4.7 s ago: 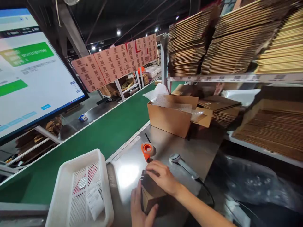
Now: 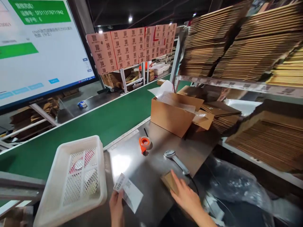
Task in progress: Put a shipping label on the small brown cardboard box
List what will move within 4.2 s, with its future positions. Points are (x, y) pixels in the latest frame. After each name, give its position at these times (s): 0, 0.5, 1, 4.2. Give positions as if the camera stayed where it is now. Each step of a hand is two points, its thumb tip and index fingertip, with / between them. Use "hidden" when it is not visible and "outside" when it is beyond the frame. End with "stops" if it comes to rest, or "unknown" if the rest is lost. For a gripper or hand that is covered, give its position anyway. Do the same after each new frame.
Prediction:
small brown cardboard box: (171, 183) (149, 181) (149, 181) outside
white shipping label: (129, 192) (146, 202) (170, 216) outside
left hand: (123, 188)/(121, 187) (141, 194)/(139, 192) (152, 209)/(149, 209) outside
right hand: (175, 190)/(172, 173) (141, 185)/(144, 193) (158, 204)/(160, 209) outside/(161, 195)

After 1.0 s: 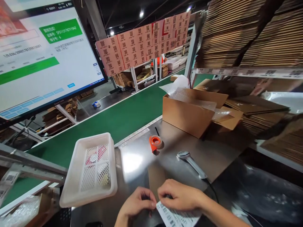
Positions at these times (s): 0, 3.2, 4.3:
small brown cardboard box: (158, 181) outside hidden
white shipping label: (178, 217) outside hidden
left hand: (158, 206)/(155, 206) outside unknown
right hand: (164, 202)/(166, 208) outside/(168, 194) unknown

